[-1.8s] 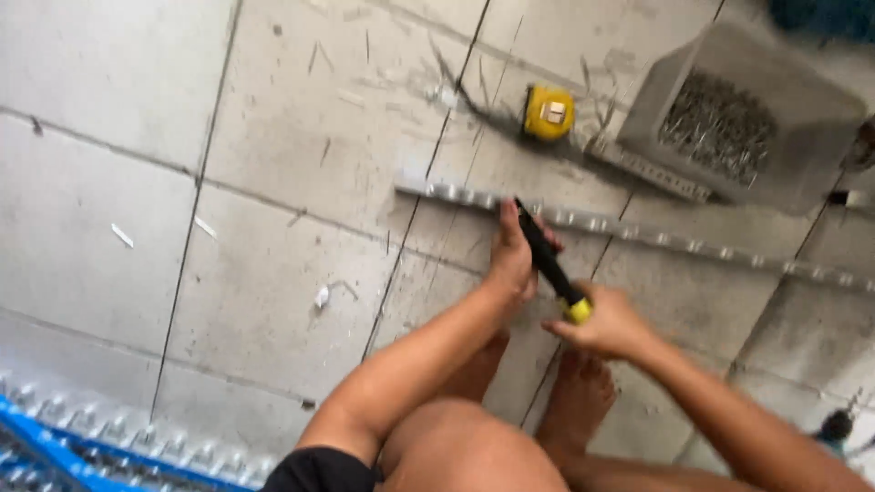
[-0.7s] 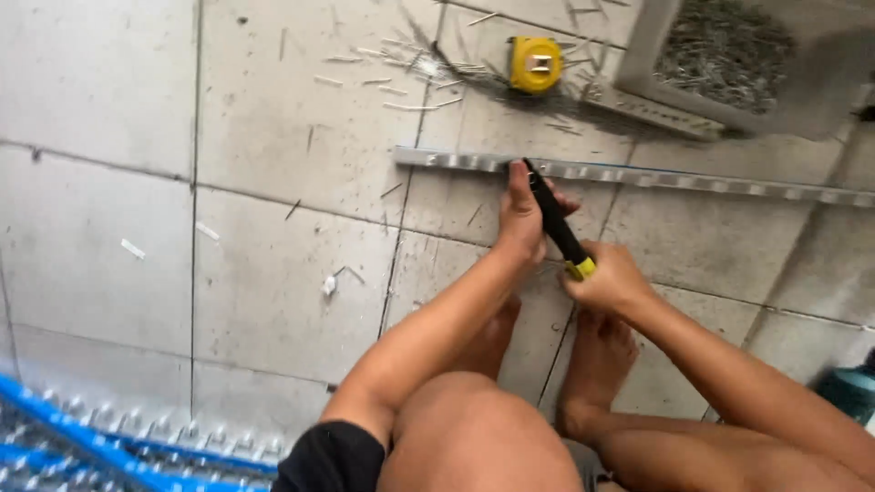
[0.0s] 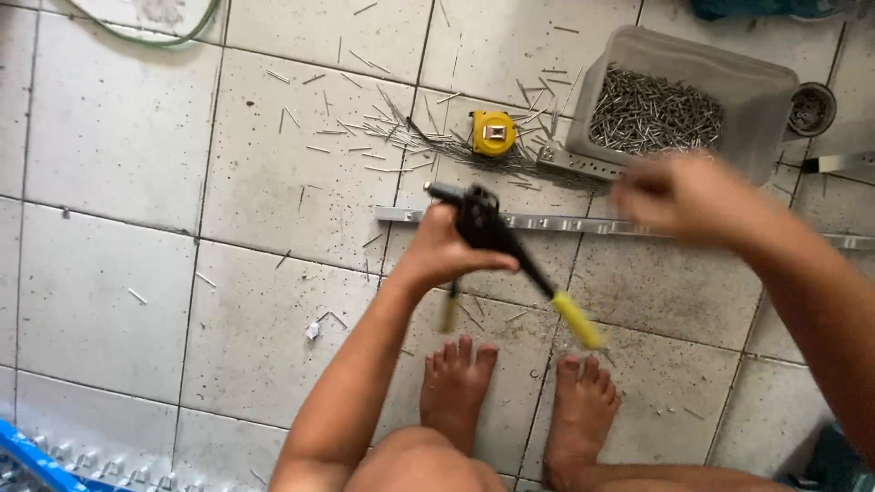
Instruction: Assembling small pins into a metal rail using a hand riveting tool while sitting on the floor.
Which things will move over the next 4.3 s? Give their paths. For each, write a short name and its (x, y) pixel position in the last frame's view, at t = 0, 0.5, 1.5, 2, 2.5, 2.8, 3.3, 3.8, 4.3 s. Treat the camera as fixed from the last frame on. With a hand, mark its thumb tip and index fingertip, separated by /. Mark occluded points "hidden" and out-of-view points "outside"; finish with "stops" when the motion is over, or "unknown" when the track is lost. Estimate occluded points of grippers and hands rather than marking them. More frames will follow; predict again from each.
black hand riveter with yellow grips: (495, 246) (495, 287) (525, 286) (517, 301) (486, 239) (503, 245) (506, 237) (508, 230) (504, 240)
silver metal rail with loops: (615, 227) (615, 227) (615, 227) (615, 227) (615, 227) (615, 227) (596, 225) (593, 226) (601, 220)
small silver rivet: hidden hidden hidden (519, 244) (469, 215) (449, 203) (449, 202) (446, 202) hidden
left hand: (511, 266)/(502, 232) (511, 319)/(496, 286) (513, 315)/(506, 279) (500, 324)/(507, 294) (490, 204)/(482, 226) (464, 238)/(454, 224) (459, 206)/(454, 191) (461, 207)/(438, 159) (466, 207)/(453, 164)
right hand: (624, 208)/(627, 203) (617, 139)/(612, 125) (601, 125)/(598, 123) (536, 247)/(534, 231) (520, 343)/(503, 288) (503, 320)/(513, 305) (522, 263)/(530, 291) (532, 243)/(525, 290) (514, 271)/(539, 296)

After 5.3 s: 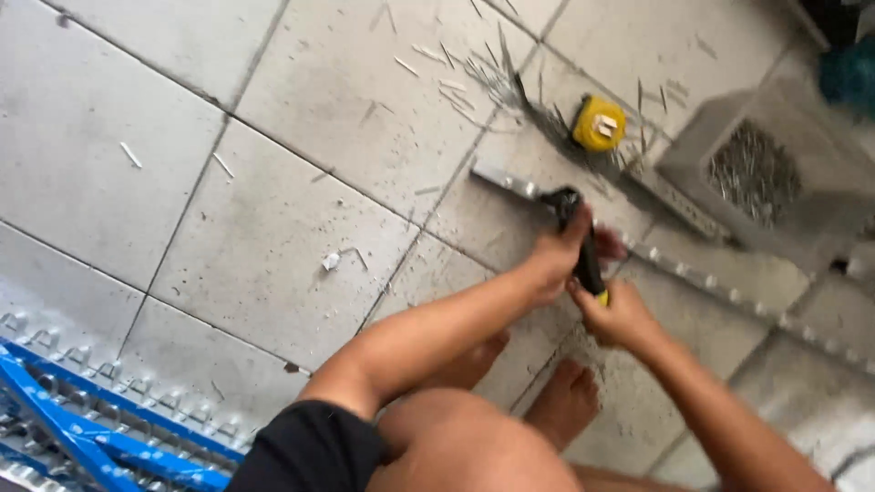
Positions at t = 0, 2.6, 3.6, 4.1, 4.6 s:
black hand riveter with yellow grips: (584, 249) hidden (538, 229) (567, 232) (563, 333)
silver metal rail with loops: (677, 269) (437, 215) outside outside hidden
blue film-covered rail: (68, 426) (68, 426) (68, 426) outside hidden
left hand: (582, 204)/(611, 238) (383, 282)/(368, 252) (95, 380)/outside outside (384, 413)/(373, 398)

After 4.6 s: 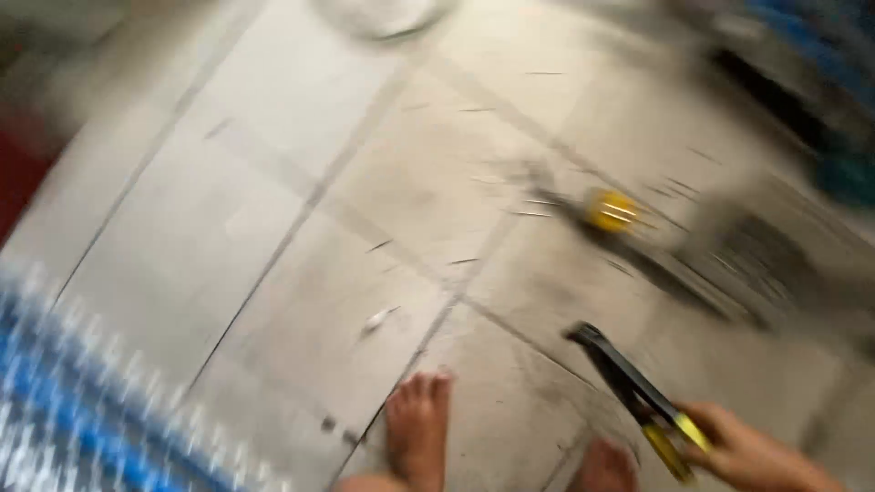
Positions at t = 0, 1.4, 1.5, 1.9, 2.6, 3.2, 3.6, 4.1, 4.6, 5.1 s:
black hand riveter with yellow grips: (629, 390) (545, 330) (579, 342) (622, 418) (619, 373) (683, 383) (704, 379) (708, 371) (753, 348) (815, 413)
silver metal rail with loops and blue film: hidden hidden outside (837, 315) (562, 151) stops
small silver rivet: hidden hidden hidden hidden hidden hidden hidden (847, 370) (839, 337) (834, 314)
left hand: (449, 395)/(443, 380) (528, 350)/(532, 340) (563, 370)/(570, 356) (605, 440)/(601, 417) (605, 396)/(607, 372) (687, 418)/(677, 387) (706, 408)/(692, 393) (703, 398)/(685, 380) (747, 377)/(728, 371) (835, 419)/(822, 385)

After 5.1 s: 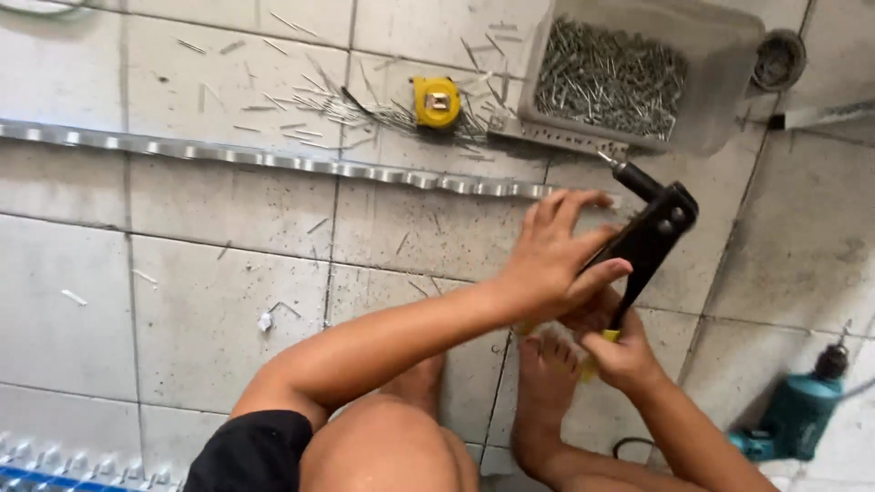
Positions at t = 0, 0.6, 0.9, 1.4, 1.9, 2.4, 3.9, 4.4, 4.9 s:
black hand riveter with yellow grips: (640, 253) (594, 271) (608, 270) (606, 264) (586, 282) (591, 295) (589, 270) (596, 283) (585, 278)
silver metal rail with loops and blue film: (301, 163) (310, 162) (303, 161) (291, 161) (307, 141) stops
small silver rivet: (606, 159) (550, 204) (553, 204) hidden hidden hidden hidden hidden hidden
left hand: (628, 266)/(619, 234) (533, 187)/(537, 178) (525, 190)/(536, 176) (525, 201)/(546, 176) (567, 214)/(596, 257) (561, 232)/(593, 268) (540, 202)/(594, 252) (602, 187)/(593, 242) (623, 217)/(607, 237)
right hand: (569, 336)/(570, 289) (615, 304)/(591, 306) (632, 294)/(620, 337) (625, 287)/(626, 300) (581, 338)/(594, 343) (605, 373)/(610, 363) (594, 320)/(613, 312) (570, 350)/(585, 334) (556, 318)/(564, 320)

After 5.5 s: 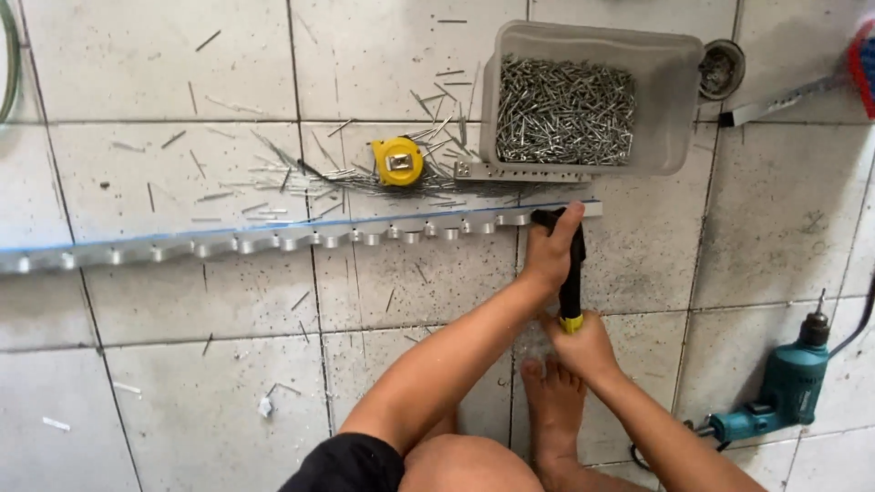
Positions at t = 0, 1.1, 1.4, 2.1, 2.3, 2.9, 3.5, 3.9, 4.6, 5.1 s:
black hand riveter with yellow grips: (570, 273) (607, 282) (622, 286) (626, 292) (627, 294) (649, 321) (580, 317) (623, 274) (629, 279) (633, 269)
silver metal rail with loops and blue film: (280, 238) (280, 238) (280, 238) (280, 238) (280, 238) (280, 238) (280, 238) (400, 260) (457, 234) (439, 233)
left hand: (582, 204)/(586, 233) (590, 208)/(599, 242) (616, 241)/(606, 274) (612, 225)/(615, 262) (626, 238)/(623, 269) (642, 270)/(643, 301) (611, 337)/(561, 330) (539, 230)/(547, 198) (556, 213)/(552, 210) (560, 216)/(559, 214)
right hand: (544, 326)/(559, 339) (635, 356)/(633, 356) (683, 386)/(664, 358) (645, 368)/(633, 344) (649, 377)/(642, 349) (682, 403)/(689, 412) (577, 326)/(584, 346) (629, 268)/(628, 285) (623, 242)/(633, 218) (545, 221)/(549, 208)

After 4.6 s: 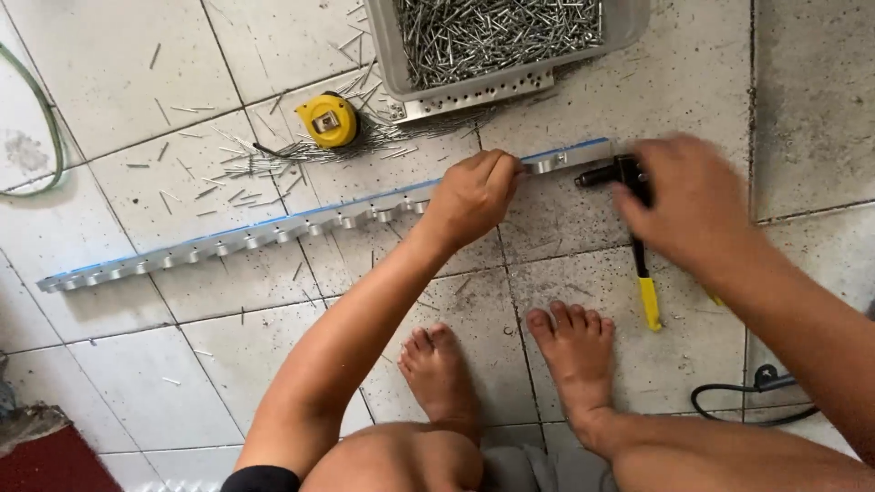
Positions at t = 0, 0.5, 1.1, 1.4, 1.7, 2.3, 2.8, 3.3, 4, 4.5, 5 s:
black hand riveter with yellow grips: (643, 232) (646, 220) (646, 220) (646, 220) (646, 220) (646, 229) (599, 221) (603, 223) (582, 226) (584, 234) (586, 256)
silver metal rail with loops and blue film: (335, 219) (324, 221) (321, 219) (321, 222) (310, 225) (311, 231) (310, 231) (309, 230) (302, 228) (294, 228) (294, 228)
left hand: (519, 171)/(514, 169) (518, 175)/(515, 173) (518, 168)/(513, 177) (512, 189)/(515, 184) (503, 175)/(517, 176) (505, 170)/(522, 168) (517, 164)/(528, 175) (518, 174)/(528, 171) (514, 173)/(525, 152) (578, 211)/(595, 217) (536, 179)/(585, 210)
right hand: (621, 191)/(637, 158) (528, 180)/(529, 165) (526, 170)/(532, 157) (530, 175)/(536, 162) (535, 178)/(540, 155) (620, 240)/(637, 243) (575, 216)/(608, 234) (586, 226)/(607, 231) (590, 242)/(629, 248) (589, 258)/(618, 250) (569, 326)/(610, 288)

